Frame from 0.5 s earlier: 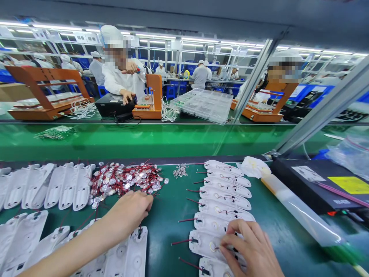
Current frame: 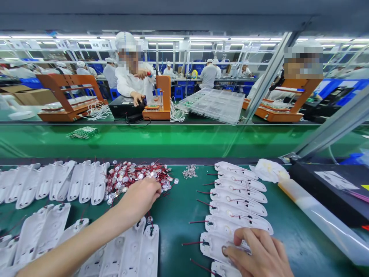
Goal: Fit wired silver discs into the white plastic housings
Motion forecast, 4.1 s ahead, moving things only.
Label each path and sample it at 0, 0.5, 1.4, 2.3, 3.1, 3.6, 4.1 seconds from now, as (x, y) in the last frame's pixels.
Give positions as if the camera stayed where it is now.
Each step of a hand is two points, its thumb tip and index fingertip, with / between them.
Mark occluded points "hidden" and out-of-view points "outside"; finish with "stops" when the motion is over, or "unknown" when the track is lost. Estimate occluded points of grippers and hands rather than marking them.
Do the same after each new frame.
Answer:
silver disc with red wires: hidden hidden (199, 204) (229, 225) (227, 229) hidden hidden
silver disc with red wires: hidden hidden hidden hidden (180, 189) (232, 233) (229, 254)
left hand: (156, 190)/(159, 195) (174, 178)/(176, 181) (202, 206)/(195, 207) (170, 190)/(174, 194) (178, 187)/(179, 191) (227, 247)/(233, 248) (225, 249)/(225, 243)

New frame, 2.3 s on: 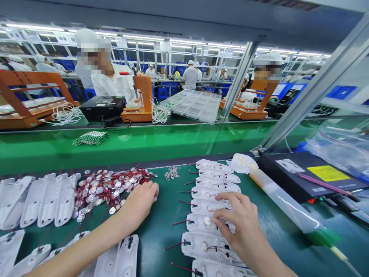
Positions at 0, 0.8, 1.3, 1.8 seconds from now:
silver disc with red wires: hidden (159, 192) (207, 229) (206, 249)
left hand: (152, 194)/(156, 198) (158, 191)/(159, 195) (203, 244)/(208, 243) (202, 246)/(202, 240)
right hand: (217, 214)/(216, 220) (217, 221)/(210, 229) (222, 253)/(216, 244) unknown

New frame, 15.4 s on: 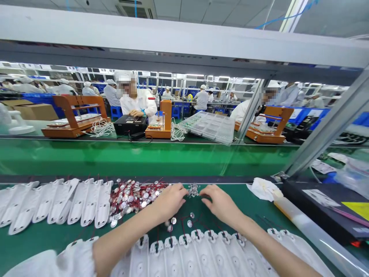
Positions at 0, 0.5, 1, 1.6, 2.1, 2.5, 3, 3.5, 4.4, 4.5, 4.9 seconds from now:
small metal contact clip: hidden hidden (200, 188) (216, 211) outside outside outside hidden hidden hidden hidden
small metal contact clip: hidden hidden hidden hidden hidden hidden (193, 188) (200, 190) (242, 237) (246, 239) (253, 240)
left hand: (183, 198)/(189, 195) (184, 187)/(188, 189) (206, 184)/(198, 188) (221, 197)/(211, 211) (190, 193)/(191, 196) (193, 189)/(190, 192) (194, 187)/(191, 189) (205, 191)/(199, 192) (255, 243)/(238, 237) (256, 238)/(241, 235) (269, 236)/(250, 239)
right hand: (204, 198)/(201, 196) (208, 191)/(209, 194) (202, 188)/(200, 189) (224, 208)/(220, 216) outside outside outside outside/(362, 276) (250, 239)/(246, 246) (254, 240)/(251, 247) (263, 241)/(257, 249)

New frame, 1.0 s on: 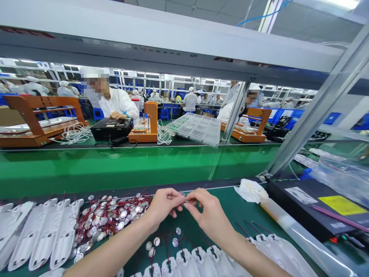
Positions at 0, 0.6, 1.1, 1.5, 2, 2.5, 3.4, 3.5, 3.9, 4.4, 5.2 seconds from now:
small metal contact clip: (186, 201) (202, 229) outside outside outside hidden hidden hidden hidden hidden hidden
small metal contact clip: hidden hidden hidden hidden (179, 198) (186, 201) (231, 262) (235, 264) (242, 267) (241, 264) outside
left hand: (191, 196)/(183, 200) (207, 212)/(197, 228) (176, 204)/(178, 208) (179, 199)/(177, 203) (180, 197)/(177, 200) (191, 203)/(185, 204) (245, 270)/(226, 261) (246, 264)/(229, 258) (260, 263)/(239, 264) (260, 276)/(237, 258) outside
right hand: (188, 201)/(186, 202) (211, 225)/(206, 235) outside outside outside outside (239, 263)/(235, 274) (243, 264)/(240, 275) (253, 266)/outside (259, 274)/(244, 274) outside

